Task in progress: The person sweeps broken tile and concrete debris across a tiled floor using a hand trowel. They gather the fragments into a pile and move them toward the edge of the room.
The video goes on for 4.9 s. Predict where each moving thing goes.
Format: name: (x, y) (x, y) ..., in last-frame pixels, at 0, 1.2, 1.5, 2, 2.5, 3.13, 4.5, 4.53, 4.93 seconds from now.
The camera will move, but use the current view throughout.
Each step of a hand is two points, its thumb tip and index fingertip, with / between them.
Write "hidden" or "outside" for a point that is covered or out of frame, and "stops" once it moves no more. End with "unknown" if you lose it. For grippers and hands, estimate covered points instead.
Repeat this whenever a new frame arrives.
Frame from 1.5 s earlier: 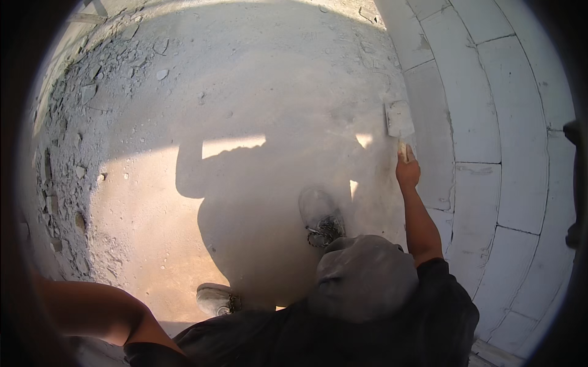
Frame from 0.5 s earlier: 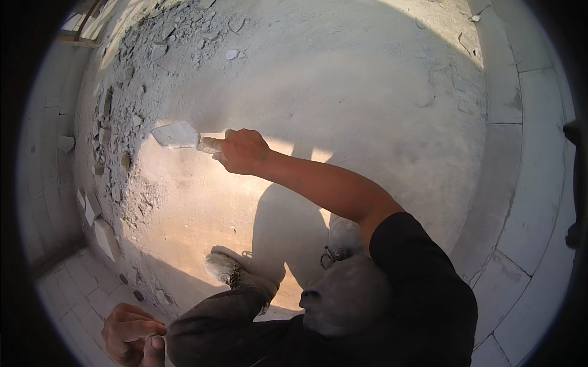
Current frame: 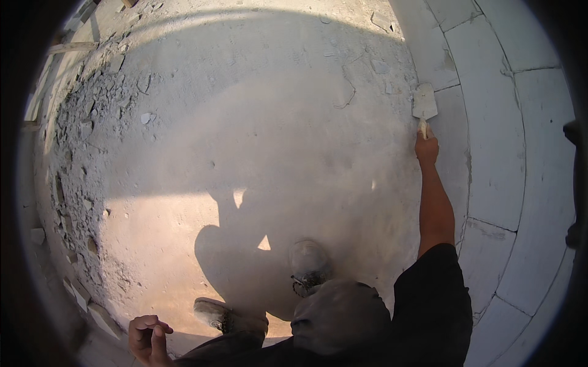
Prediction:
metal hand trowel with wooden handle: (424, 107) (420, 87) (408, 78) (255, 37) (133, 132) (346, 32) (247, 62) (225, 71) (170, 175)
left hand: (157, 327)/(155, 319) (167, 323)/(164, 315) (165, 330)/(162, 323) (171, 353)/(165, 346) (186, 361)/(181, 353) (171, 320)/(168, 313) (189, 353)/(181, 347) (189, 353)/(180, 348) (192, 343)/(186, 334)
right hand: (417, 124)/(423, 121) (414, 101)/(420, 101) (403, 84)/(400, 92) (264, 56)/(272, 49) (168, 147)/(165, 130) (351, 42)/(353, 44) (264, 87)/(270, 78) (238, 98)/(246, 86) (202, 193)/(213, 172)

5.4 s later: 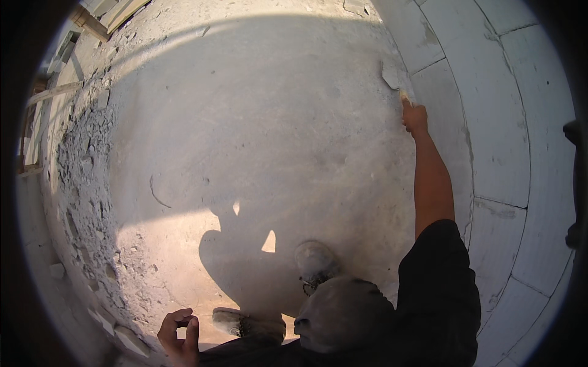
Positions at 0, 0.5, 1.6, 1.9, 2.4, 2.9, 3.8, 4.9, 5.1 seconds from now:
metal hand trowel with wooden handle: (395, 80) (369, 95) (389, 118) (382, 130) (433, 129) (406, 149) (293, 149) (352, 77) (300, 101)
left hand: (193, 319)/(187, 311) (192, 320)/(187, 311) (193, 328)/(188, 319) (194, 331)/(190, 322) (194, 329)/(190, 321) (192, 331)/(187, 324) (205, 323)/(198, 315) (199, 332)/(186, 324) (215, 322)/(201, 312)
right hand: (401, 96)/(404, 113) (389, 116)/(400, 124) (404, 141)/(414, 151) (403, 157)/(416, 167) (430, 172)/(443, 159) (410, 192)/(419, 171) (295, 199)/(303, 179) (358, 109)/(367, 102) (313, 127)/(318, 120)

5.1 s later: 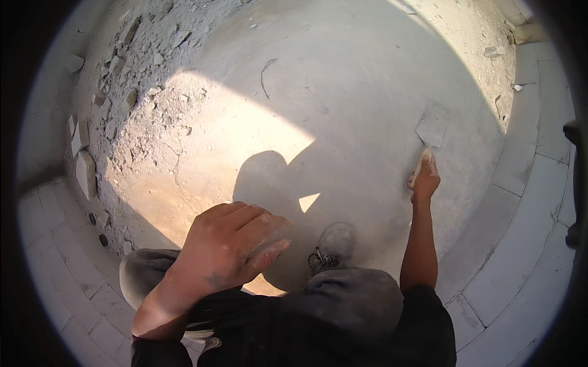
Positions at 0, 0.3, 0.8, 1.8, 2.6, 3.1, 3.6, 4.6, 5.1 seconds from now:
metal hand trowel with wooden handle: (432, 131) (303, 92) (393, 191) (188, 145) (521, 176) (491, 103) (495, 88) (473, 198) (486, 174)
left hand: (281, 245)/(281, 226) (308, 249)/(307, 233) (287, 283)/(289, 272) (295, 252)/(305, 239) (282, 111)/(282, 111) (211, 24)/(204, 27) (416, 14)/(417, 11) outside outside
right hand: (426, 156)/(427, 153) (339, 144)/(343, 122) (378, 216)/(375, 214) (204, 184)/(212, 167) (512, 203)/(519, 203) (488, 125)/(488, 128) (488, 115)/(494, 111) (470, 224)/(474, 224) (484, 198)/(486, 201)

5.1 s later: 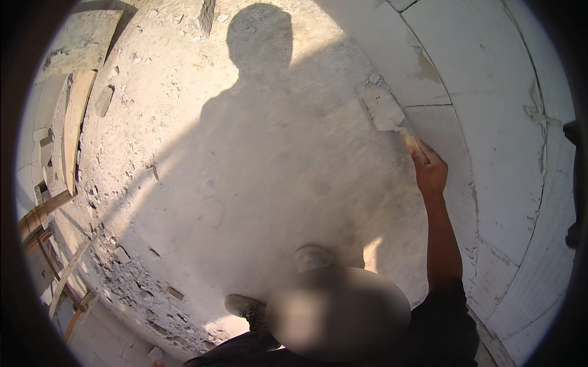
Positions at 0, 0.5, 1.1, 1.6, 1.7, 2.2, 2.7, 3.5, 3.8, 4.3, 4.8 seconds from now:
metal hand trowel with wooden handle: (386, 113) (359, 71) (303, 19) (297, 5) (297, 6) (258, 35) (236, 17) (273, 5) (169, 123) (285, 71) (160, 235)
left hand: (161, 362)/(155, 360) outside outside outside outside outside outside outside (171, 345)/(162, 338) (231, 336)/(236, 318) outside/(222, 355)
right hand: (412, 146)/(419, 137) (389, 103)/(396, 94) (331, 30)/(343, 26) (329, 14)/(343, 13) (324, 13)/(340, 10) (283, 53)/(292, 41) (252, 23)/(265, 14) (288, 26)/(299, 9) (196, 147)/(189, 128) (309, 98)/(317, 83) (190, 252)/(181, 234)

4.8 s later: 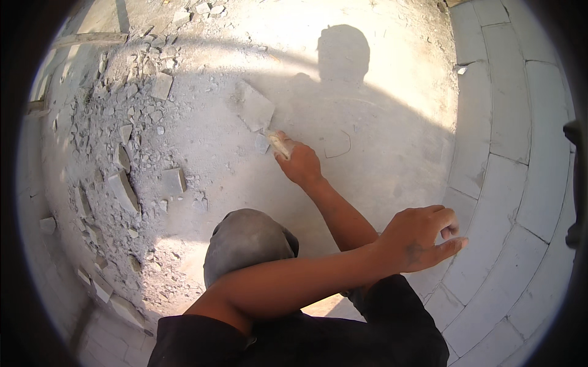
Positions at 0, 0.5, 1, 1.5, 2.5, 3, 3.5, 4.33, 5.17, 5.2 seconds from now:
metal hand trowel with wooden handle: (259, 113) (411, 174) (249, 144) (344, 119) (442, 166) (449, 97) (466, 70) (442, 66) (485, 73) (487, 79)
white block chunk: (461, 70) (461, 70) (461, 70) (461, 70) (461, 70) (461, 70) (461, 70) (445, 42) hidden hidden
left hand: (461, 245)/(444, 235) (456, 257)/(439, 246) (449, 248)/(431, 237) (453, 263)/(431, 248) (316, 108)/(311, 115) (336, 53)/(312, 60) (374, 86)/(349, 83) (359, 73)/(347, 64) (341, 80)/(332, 71) (339, 82)/(332, 73)
right hand: (278, 154)/(281, 132) (397, 189)/(401, 186) (278, 198)/(280, 175) (337, 154)/(346, 142) (446, 192)/(441, 193) (450, 110)/(452, 110) (455, 90)/(464, 87) (435, 95)/(444, 87) (465, 99)/(476, 97) (468, 103)/(478, 102)

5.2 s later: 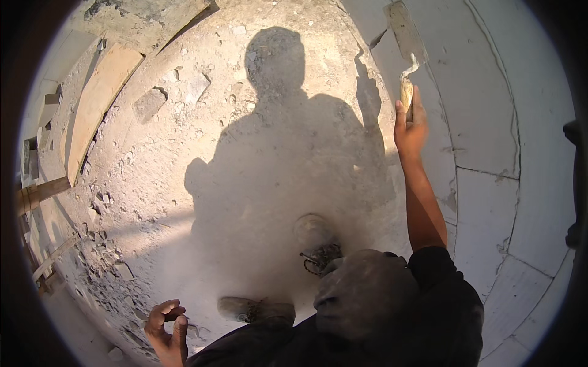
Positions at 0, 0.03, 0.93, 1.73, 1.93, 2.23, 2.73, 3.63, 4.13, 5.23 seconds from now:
metal hand trowel with wooden handle: (406, 44) (414, 49) (397, 67) (390, 89) (409, 87) (408, 97) (406, 108) (391, 124) (377, 100) (371, 82)
left hand: (181, 314)/(175, 301) (182, 316)/(176, 303) (176, 319)/(171, 308) (175, 320)/(170, 308) (177, 319)/(172, 308) (173, 322)/(170, 310) (176, 326)/(171, 313) (180, 322)/(176, 310) (180, 318)/(175, 306) (178, 325)/(173, 309)
right hand: (392, 107)/(408, 92) (399, 108)/(415, 95) (392, 114)/(406, 103) (387, 125)/(401, 113) (397, 129)/(411, 119) (395, 140)/(409, 131) (398, 156)/(411, 145) (393, 160)/(394, 155) (407, 123)/(401, 124) (393, 103)/(397, 100)

